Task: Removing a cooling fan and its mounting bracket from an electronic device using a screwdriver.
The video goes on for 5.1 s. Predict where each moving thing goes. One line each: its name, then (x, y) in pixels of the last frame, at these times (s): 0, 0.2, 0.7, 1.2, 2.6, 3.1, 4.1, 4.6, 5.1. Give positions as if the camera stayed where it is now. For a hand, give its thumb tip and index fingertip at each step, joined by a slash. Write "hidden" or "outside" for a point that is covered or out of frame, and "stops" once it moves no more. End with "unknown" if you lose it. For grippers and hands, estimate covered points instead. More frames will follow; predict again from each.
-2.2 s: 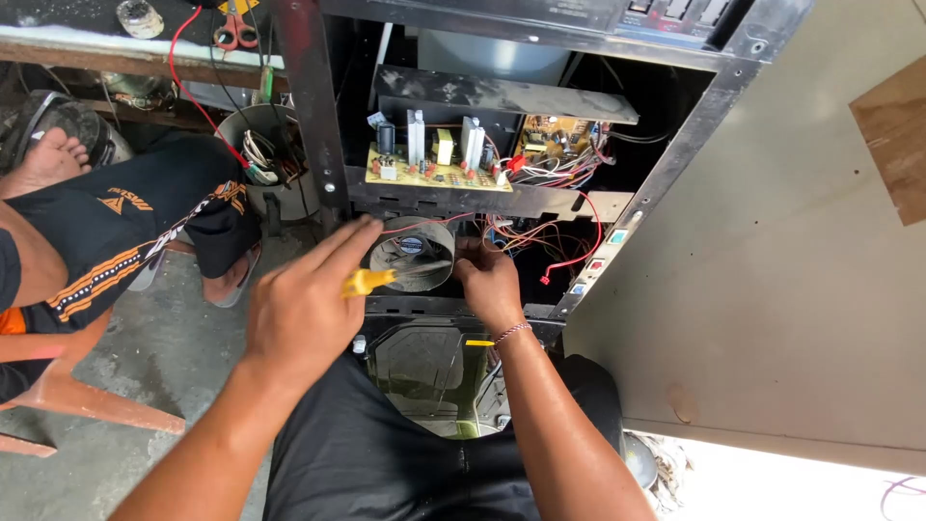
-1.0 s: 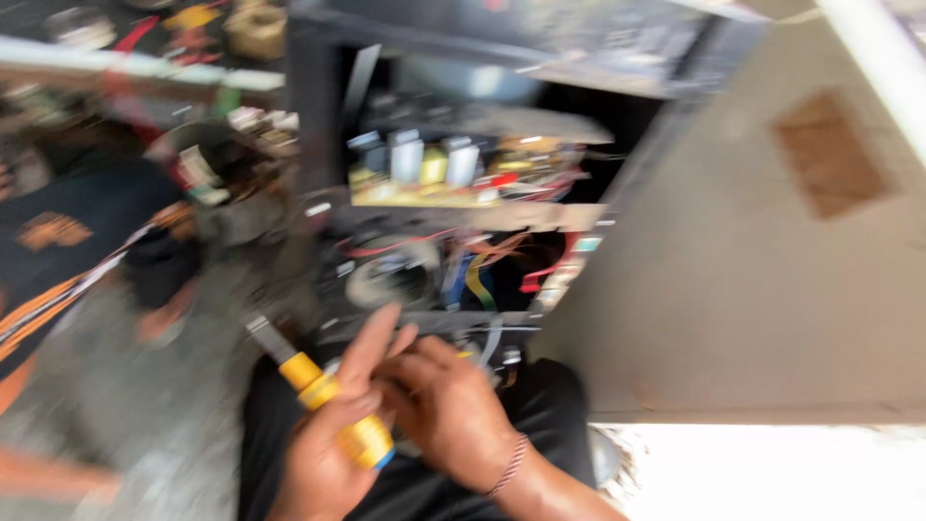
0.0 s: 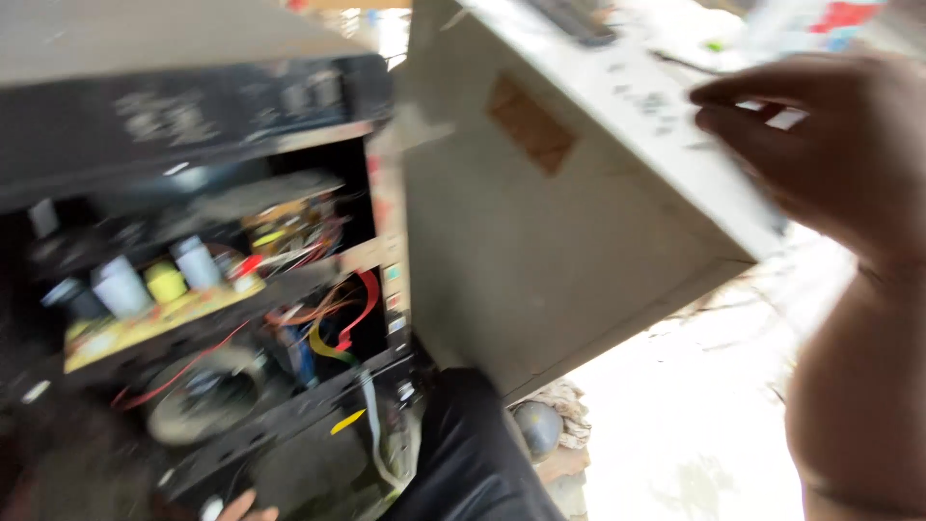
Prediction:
yellow-handled screwdriver: outside outside (240, 508) (339, 421) (299, 337) (364, 372) (914, 10) outside (583, 217)
gray ring-shaped fan shroud: (208, 395) (208, 395) (208, 395) (208, 395) (216, 396) (295, 447) (799, 73) (697, 52) hidden
right hand: (704, 121)/(696, 115) (494, 322)/(476, 310) (269, 493)/(260, 465) (311, 411)/(300, 405) (272, 363)/(277, 354) (326, 403)/(338, 388) (841, 79)/(875, 63) (735, 37)/(745, 33) (490, 245)/(497, 193)

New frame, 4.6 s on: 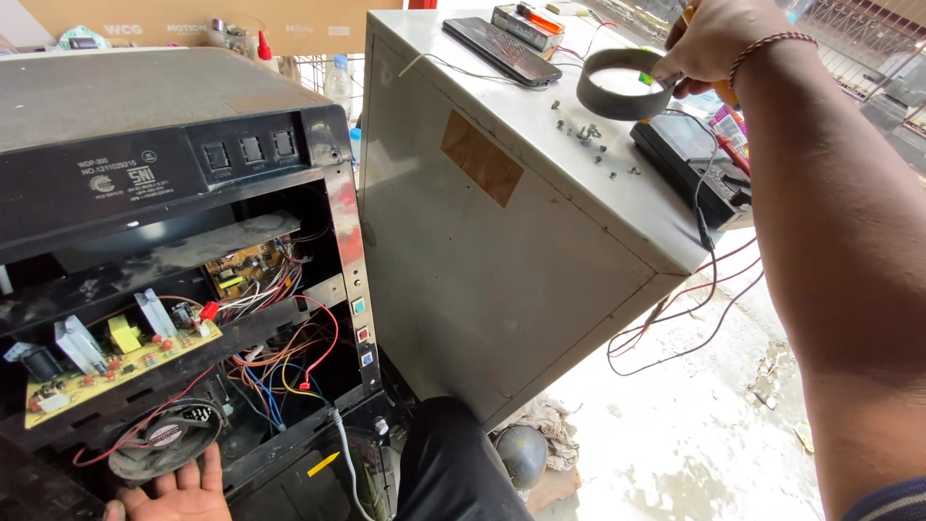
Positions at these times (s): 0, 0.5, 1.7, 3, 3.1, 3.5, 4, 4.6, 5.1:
yellow-handled screwdriver: (697, 32) (527, 236) (268, 432) (271, 414) (271, 415) (264, 408) (262, 404) (258, 396) (258, 396)
left hand: (104, 503)/(115, 462) (125, 503)/(130, 499) (124, 496)/(137, 476) (125, 467)/(138, 444) (121, 465)/(136, 444) (106, 461)/(136, 437) (86, 453)/(126, 427) (87, 453)/(118, 440) (91, 445)/(121, 441)
right hand: (656, 70)/(664, 66) (448, 268)/(450, 220) (208, 425)/(228, 402) (223, 424)/(244, 387) (219, 425)/(241, 382) (207, 434)/(229, 386) (204, 421)/(219, 373) (204, 421)/(220, 384) (203, 421)/(217, 386)

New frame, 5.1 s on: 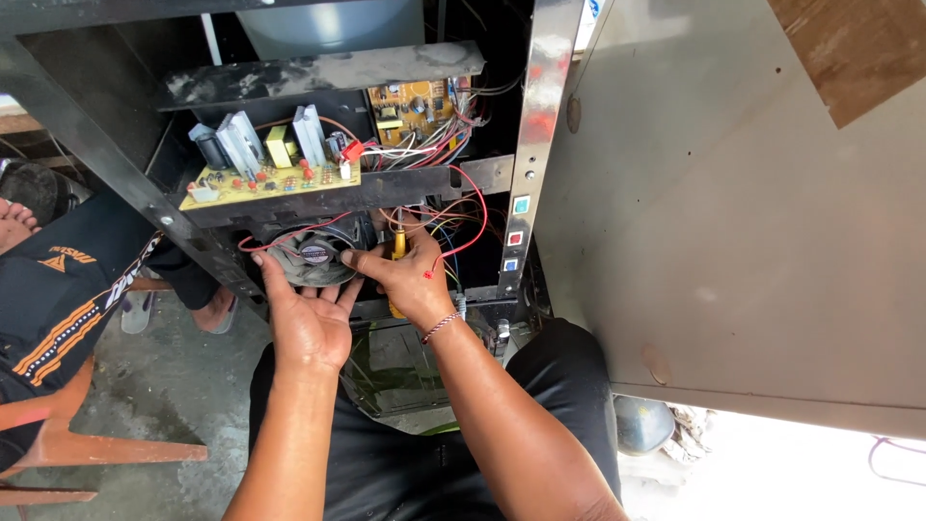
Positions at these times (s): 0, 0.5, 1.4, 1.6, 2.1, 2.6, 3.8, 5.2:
left hand: (256, 242)/(291, 244) (257, 244)/(288, 245) (251, 248)/(296, 244) (252, 250)/(296, 242) (263, 256)/(299, 243) (262, 254)/(298, 244) (272, 257)/(293, 250) (266, 262)/(299, 243)
right hand: (347, 258)/(369, 230) (346, 258)/(368, 226) (336, 242)/(368, 217) (327, 245)/(359, 217) (324, 246)/(365, 232) (323, 247)/(362, 234) (335, 248)/(359, 211) (342, 243)/(363, 243)

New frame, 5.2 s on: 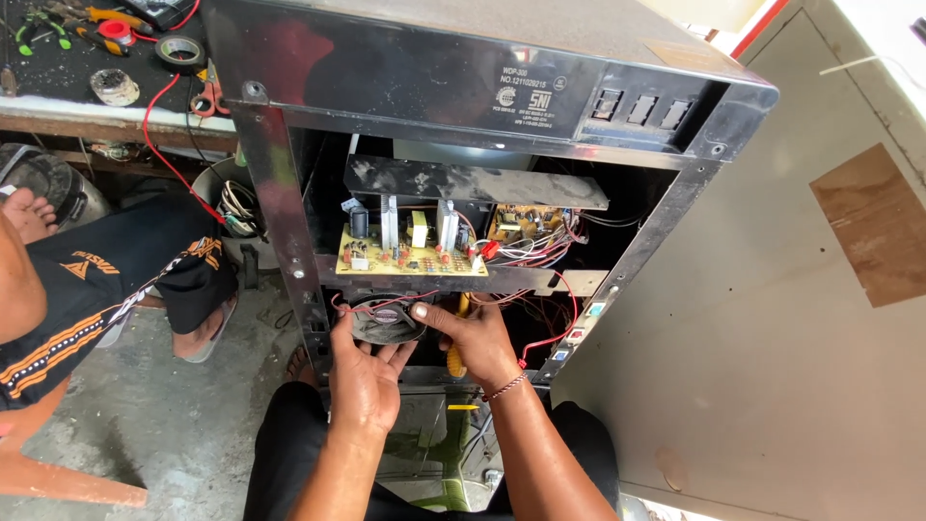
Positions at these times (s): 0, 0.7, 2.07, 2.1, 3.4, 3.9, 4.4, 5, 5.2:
yellow-handled screwdriver: (460, 316) (465, 310) (455, 316) (455, 316) (461, 337) (477, 349) (502, 391) (525, 427) (540, 427)
cooling fan with mounting bracket: (386, 316) (386, 317) (386, 317) (386, 316) (387, 326) (399, 346) (428, 393) (457, 439) (468, 435)
left hand: (346, 316)/(368, 299) (345, 316)/(367, 299) (344, 315)/(367, 302) (344, 315)/(367, 302) (344, 317)/(368, 304) (353, 347)/(384, 332) (360, 435)/(365, 445) (409, 493)/(422, 467) (433, 493)/(432, 468)
right hand: (418, 309)/(433, 311) (415, 315)/(425, 312) (406, 308)/(429, 297) (406, 308)/(425, 292) (407, 325)/(437, 298) (423, 342)/(449, 332) (456, 375)/(465, 363) (481, 410)/(482, 413) (494, 409)/(498, 399)

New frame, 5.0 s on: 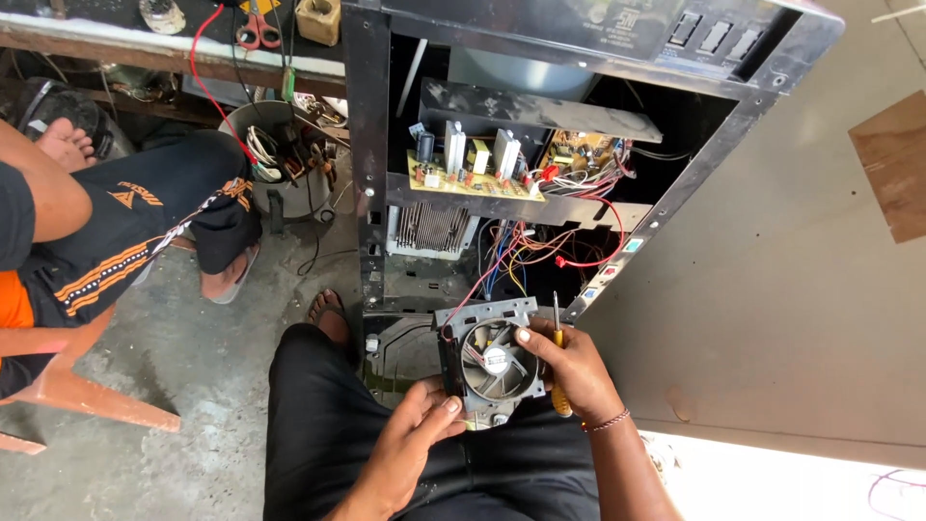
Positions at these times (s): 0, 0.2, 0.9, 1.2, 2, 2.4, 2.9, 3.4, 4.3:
yellow-handled screwdriver: (558, 350) (571, 351) (554, 363) (569, 361) (537, 289) (568, 301) (606, 378) (590, 365) (587, 344)
cooling fan with mounting bracket: (495, 359) (505, 356) (489, 374) (491, 375) (486, 380) (498, 366) (505, 368) (511, 301) (532, 282)
left hand: (452, 402)/(461, 384) (474, 402)/(471, 385) (471, 406)/(458, 371) (473, 410)/(459, 367) (472, 410)/(456, 370) (479, 392)/(465, 353) (480, 394)/(478, 359) (486, 319)/(485, 302) (517, 317)/(486, 271)
right hand: (519, 333)/(516, 339) (531, 333)/(531, 328) (514, 347)/(510, 343) (529, 335)/(528, 363) (506, 253)/(518, 255) (542, 259)/(545, 259) (564, 354)/(563, 358) (557, 338)/(560, 313) (551, 325)/(569, 314)

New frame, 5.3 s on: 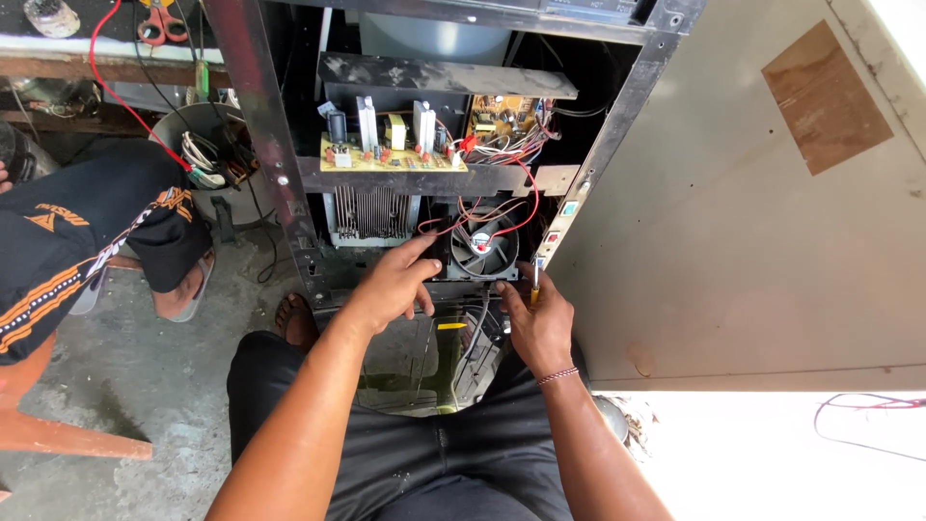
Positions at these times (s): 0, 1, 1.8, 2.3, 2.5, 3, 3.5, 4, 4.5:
yellow-handled screwdriver: (535, 297) (444, 363) (305, 420) (299, 418) stops
left hand: (435, 263)/(432, 236) (424, 352)/(436, 335) (278, 373)/(291, 379) (272, 372)/(289, 375) (272, 371)/(291, 375) stops
right hand: (499, 285)/(516, 266) (427, 379)/(442, 373) (376, 264)/(389, 279) (396, 268)/(401, 277) (381, 267)/(390, 277) (371, 260)/(372, 270) (364, 263)/(364, 261) (363, 267)/(378, 283) (352, 261)/(347, 243)

